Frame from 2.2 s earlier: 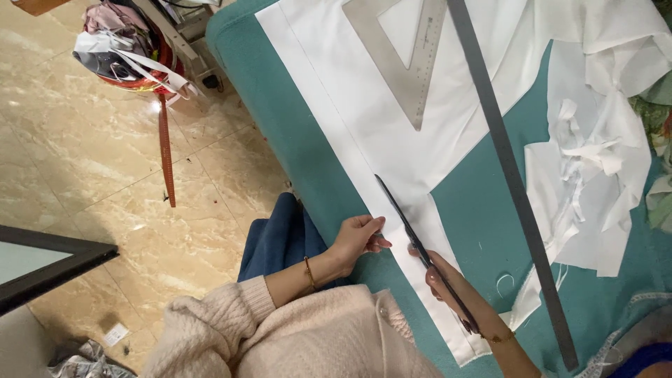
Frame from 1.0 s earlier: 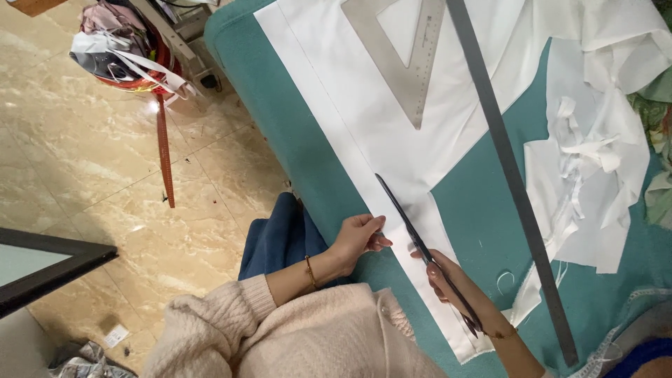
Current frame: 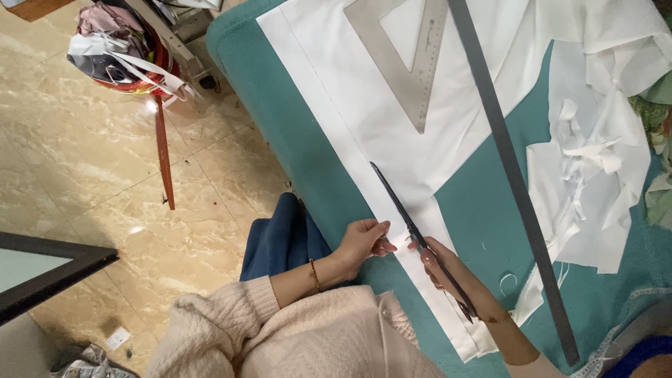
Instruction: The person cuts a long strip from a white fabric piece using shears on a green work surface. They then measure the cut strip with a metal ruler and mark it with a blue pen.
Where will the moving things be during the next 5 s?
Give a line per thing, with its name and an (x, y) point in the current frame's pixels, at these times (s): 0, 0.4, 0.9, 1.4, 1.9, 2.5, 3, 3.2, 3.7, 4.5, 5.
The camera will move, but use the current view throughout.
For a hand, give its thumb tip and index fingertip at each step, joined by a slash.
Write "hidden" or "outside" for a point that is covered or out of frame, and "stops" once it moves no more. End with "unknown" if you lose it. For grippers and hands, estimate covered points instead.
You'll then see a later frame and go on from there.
black tailor's shears: (417, 235) (410, 217) (403, 206) (400, 199) (390, 181) (377, 159) (366, 139) (364, 138) (355, 119) (338, 102) (328, 91)
long white fabric strip: (394, 227) (392, 222) (389, 217) (387, 213) (383, 207) (378, 200) stops
left hand: (388, 223)/(386, 236) (390, 224)/(387, 236) (391, 224)/(387, 237) (392, 228)/(388, 239) (393, 230)/(388, 240) (394, 229)/(390, 240) (396, 230)/(393, 241) (396, 231)/(393, 241) (397, 232)/(393, 242) (397, 237)/(394, 247) (398, 239)/(391, 249)
right hand: (421, 250)/(408, 245) (417, 231)/(405, 236) (406, 217)/(409, 230) (403, 205)/(408, 220) (391, 187)/(402, 206) (377, 170)/(392, 186) (366, 147)/(377, 167) (364, 144)/(376, 164) (351, 122)/(368, 144) (334, 106)/(356, 128) (322, 94)/(348, 116)

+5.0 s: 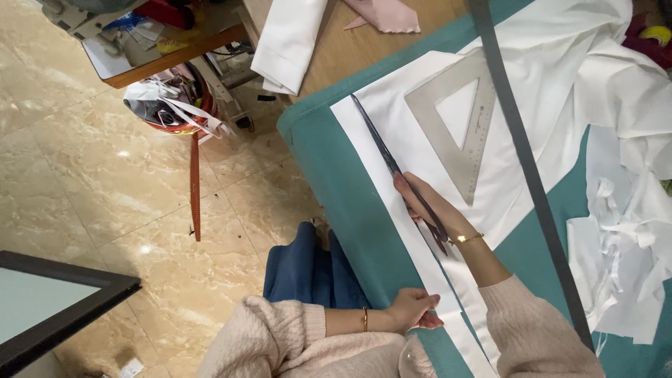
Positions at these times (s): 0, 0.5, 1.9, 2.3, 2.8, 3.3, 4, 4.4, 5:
black tailor's shears: (397, 170) (394, 166) (389, 161) (403, 170) (531, 288) (566, 323) stops
long white fabric strip: (419, 254) (419, 255) (420, 254) (420, 252) (407, 239) (422, 235) (402, 215) (405, 215) (424, 233)
left hand: (441, 297)/(435, 306) (440, 298)/(435, 306) (443, 302)/(438, 309) (440, 295)/(436, 304) (424, 284)/(425, 283) (412, 237)/(410, 228) (446, 311)/(455, 306) (450, 314)/(452, 311) (481, 336)/(480, 332)
right hand: (393, 173)/(413, 192) (392, 170)/(411, 189) (386, 164)/(405, 186) (401, 175)/(416, 194) (512, 302)/(535, 293) (554, 351)/(577, 341) (467, 353)/(473, 360) (473, 353)/(477, 360) (482, 339)/(484, 322)

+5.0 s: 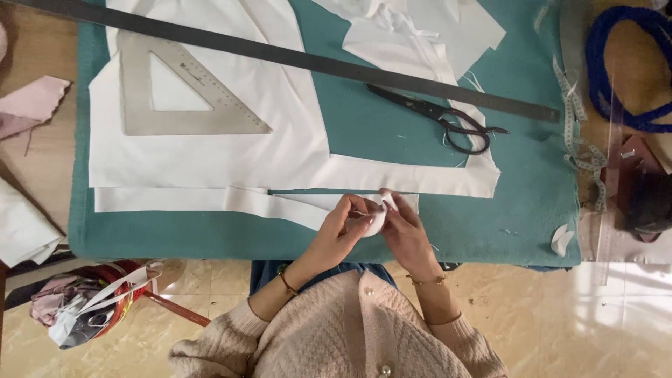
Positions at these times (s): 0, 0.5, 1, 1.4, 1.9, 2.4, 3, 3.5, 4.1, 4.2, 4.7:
long white fabric strip: (262, 205) (259, 207) (258, 203) (259, 202) (261, 200) (263, 199) (263, 199) (263, 199) (263, 195) (262, 195) (275, 198)
left hand: (367, 216)/(365, 214) (371, 188)/(380, 187) (367, 166)/(375, 165) (360, 158)/(373, 164) (365, 157)/(372, 161) (367, 160)/(377, 162) (369, 160)/(374, 161) (371, 160)/(373, 159) (357, 114)/(360, 122) (355, 114)/(357, 120) (369, 127)/(370, 132)
right hand: (389, 205)/(381, 191) (392, 181)/(394, 166) (379, 160)/(374, 153) (373, 163)/(368, 156) (384, 160)/(383, 146) (381, 154)/(384, 152) (378, 149)/(385, 150) (383, 145)/(395, 156) (359, 155)/(356, 156) (382, 147)/(376, 148) (381, 146)/(384, 146)

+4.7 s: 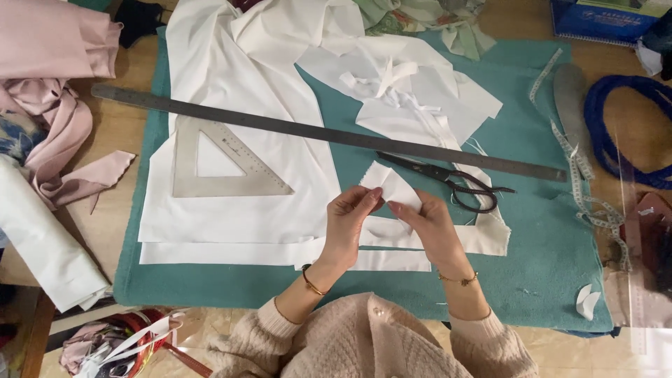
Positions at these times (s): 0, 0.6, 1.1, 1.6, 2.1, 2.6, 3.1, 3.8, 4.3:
left hand: (378, 192)/(380, 197) (380, 196)/(382, 196) (381, 196)/(383, 197) (387, 198)/(384, 194) (384, 194)/(383, 197) (377, 181)/(386, 179) (377, 184)/(381, 188) (382, 189)/(388, 190) (385, 192)/(377, 179)

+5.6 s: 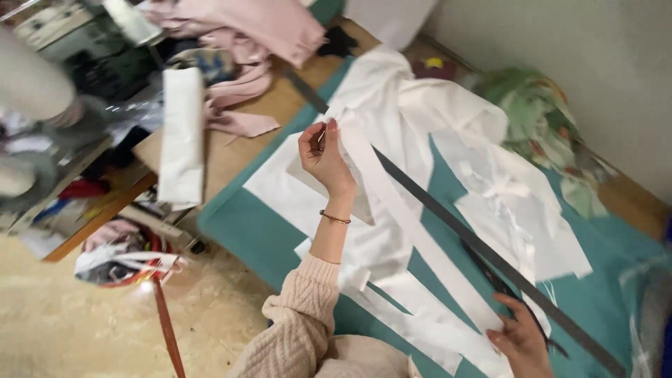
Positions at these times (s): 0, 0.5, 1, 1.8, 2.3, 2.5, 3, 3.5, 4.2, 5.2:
long white fabric strip: (441, 262) (419, 241) (459, 244) (424, 282) (415, 279) (412, 279) (421, 282) (444, 296) (454, 294) (482, 350)
left hand: (331, 125)/(323, 128) (259, 136)/(249, 137) (315, 153)/(297, 150) (294, 182)/(282, 182) (251, 169)/(243, 170) (236, 157)/(227, 157) (213, 142)/(211, 139) (295, 182)/(287, 173) outside/(522, 349) (321, 260)/(320, 251)
right hand: (488, 329)/(492, 302) (495, 277)/(508, 257) (551, 267)/(565, 265) (525, 359)/(522, 352) (541, 371)/(540, 374) outside/(553, 369) outside outside/(565, 375) (540, 338)/(541, 328) outside

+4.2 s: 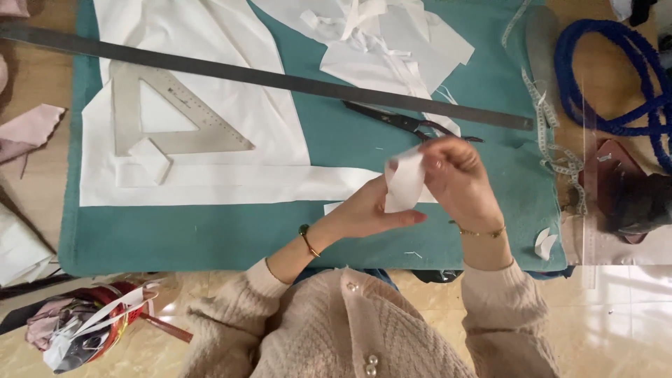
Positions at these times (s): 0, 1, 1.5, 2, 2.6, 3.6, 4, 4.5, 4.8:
long white fabric strip: (315, 183) (394, 201) (425, 216) (434, 206) (414, 216) (407, 253) (407, 253) (414, 251) (416, 253)
left hand: (414, 223)/(422, 178) (225, 217)/(220, 211) (342, 230)/(322, 214) (304, 209)/(291, 199) (237, 213)/(226, 217) (309, 223)/(293, 186) (309, 221)/(301, 187) (331, 257)/(328, 234) (348, 254)/(341, 245)
right hand: (429, 159)/(425, 149) (598, 171)/(595, 153) unknown

